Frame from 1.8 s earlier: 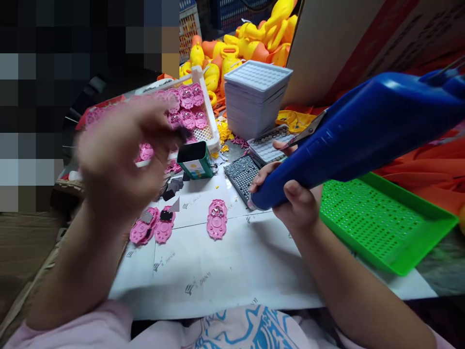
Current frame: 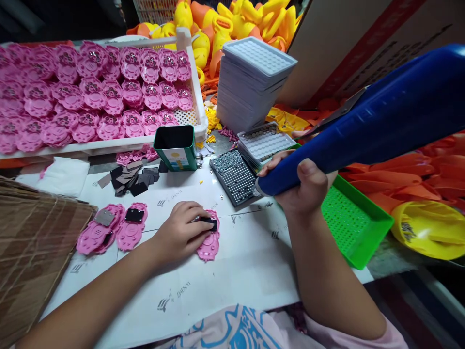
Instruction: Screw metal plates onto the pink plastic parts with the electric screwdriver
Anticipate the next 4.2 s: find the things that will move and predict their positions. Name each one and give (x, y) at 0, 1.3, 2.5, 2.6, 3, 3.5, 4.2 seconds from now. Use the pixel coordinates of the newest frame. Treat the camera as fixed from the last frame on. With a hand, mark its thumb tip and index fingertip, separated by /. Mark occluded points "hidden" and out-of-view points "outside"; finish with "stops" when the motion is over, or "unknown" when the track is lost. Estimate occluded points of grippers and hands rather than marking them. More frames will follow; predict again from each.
blue electric screwdriver: (367, 121) (300, 204) (237, 203) (234, 204) (222, 210) (287, 189) (354, 134)
pink plastic part: (209, 238) (209, 238) (209, 238) (209, 238) (209, 238) (191, 238) (210, 222)
black metal plate: (209, 223) (211, 225) (213, 227) (212, 227) (212, 228) (212, 226) (218, 227)
left hand: (206, 229)/(214, 228) (209, 228)/(212, 231) (212, 231)/(212, 236) (212, 230)/(212, 236) (210, 231)/(213, 235) (207, 231)/(213, 234) (205, 236)/(216, 218)
right hand: (298, 159)/(293, 157) (362, 248)/(290, 195) (253, 217)/(239, 166) (252, 219)/(237, 169) (223, 228)/(219, 184) (320, 204)/(294, 163) (303, 162)/(293, 142)

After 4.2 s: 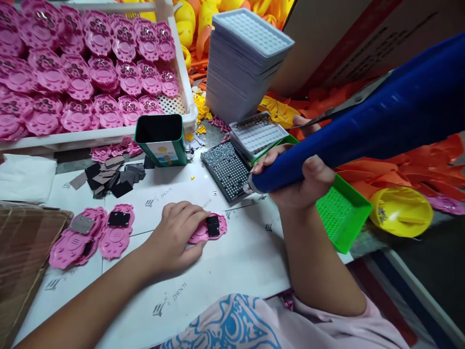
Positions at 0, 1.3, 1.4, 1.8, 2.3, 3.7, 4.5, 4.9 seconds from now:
blue electric screwdriver: (367, 126) (301, 183) (293, 184) (279, 192) (272, 195) (330, 151) (328, 150) (303, 170)
left hand: (199, 236)/(210, 216) (203, 234)/(210, 216) (203, 234)/(210, 217) (204, 236)/(209, 218) (204, 235)/(211, 218) (201, 236)/(210, 217) (204, 240)/(207, 211) (208, 242)/(207, 213)
right hand: (309, 158)/(295, 134) (306, 217)/(265, 156) (307, 217)/(261, 157) (287, 223)/(252, 165) (292, 228)/(258, 164) (313, 163)/(304, 135) (309, 167)/(289, 133) unknown

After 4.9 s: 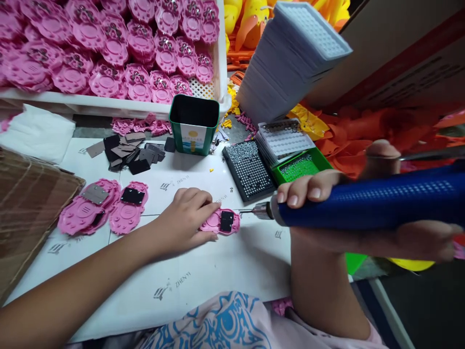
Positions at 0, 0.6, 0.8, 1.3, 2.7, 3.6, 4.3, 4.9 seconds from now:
blue electric screwdriver: (373, 179) (327, 204) (323, 202) (324, 201) (364, 178) (364, 185) (309, 219) (301, 217)

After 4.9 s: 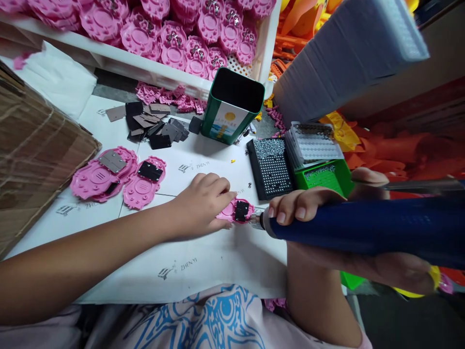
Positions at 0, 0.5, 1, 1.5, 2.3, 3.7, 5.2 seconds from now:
blue electric screwdriver: (371, 226) (366, 232) (379, 238) (393, 244) outside outside outside
pink plastic part: (236, 210) (236, 211) (237, 211) (235, 210) (165, 185) (127, 179) (127, 179)
black metal plate: (241, 210) (242, 211) (242, 210) (241, 209) (173, 177) (134, 164) (134, 164)
left hand: (230, 223)/(233, 196) (229, 224)/(234, 197) (231, 223)/(232, 197) (231, 224)/(231, 197) (174, 199)/(155, 181) (128, 118)/(122, 93) (231, 28)/(228, 10)
right hand: (418, 265)/(369, 179) (421, 285)/(369, 184) unknown

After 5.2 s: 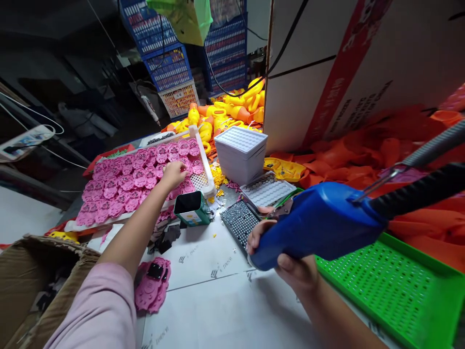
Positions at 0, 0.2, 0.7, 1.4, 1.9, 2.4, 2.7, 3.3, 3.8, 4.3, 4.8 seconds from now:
blue electric screwdriver: (316, 225) (312, 226) (302, 228) (300, 229) (341, 223) (322, 228) (325, 220) (315, 228) (294, 237) (292, 236) (286, 233)
pink plastic part: (186, 181) (186, 179) (182, 186) (164, 208) (191, 263) (205, 288) (208, 285) (208, 285) (211, 273) (209, 270) (199, 264)
left hand: (189, 171)/(185, 166) (186, 175)/(184, 170) (183, 187)/(181, 182) (168, 208)/(166, 202) (185, 278)/(189, 279) (200, 289)/(203, 283) (168, 248)/(166, 245) (173, 246)/(168, 250) (218, 281)/(211, 257) (212, 280)/(206, 268) (203, 272)/(195, 263)
right hand: (279, 258)/(260, 227) (280, 258)/(260, 229) (277, 257)/(255, 211) (277, 257)/(263, 237) (299, 256)/(277, 213) (288, 258)/(273, 213) (289, 255)/(272, 203) (287, 255)/(271, 207) (284, 256)/(270, 210) (281, 257)/(266, 212) (280, 254)/(267, 212)

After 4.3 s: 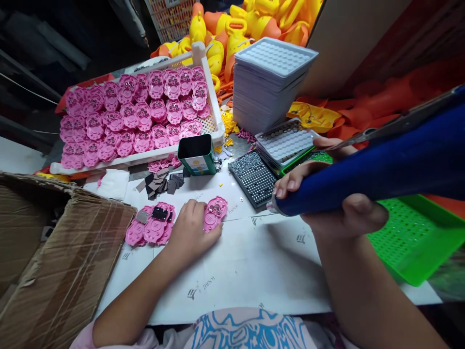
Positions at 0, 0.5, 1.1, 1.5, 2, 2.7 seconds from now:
blue electric screwdriver: (374, 168) (358, 166) (343, 174) (347, 172) (354, 171) (355, 174)
pink plastic part: (214, 213) (202, 208) (205, 203) (202, 209) (205, 205) (217, 211)
gray metal plate: hidden hidden hidden (188, 200) (204, 202) (212, 211)
left hand: (214, 222)/(208, 213) (205, 216)/(197, 208) (217, 212)/(221, 213) (193, 200)/(195, 201) (205, 206)/(209, 206) (211, 214)/(215, 213)

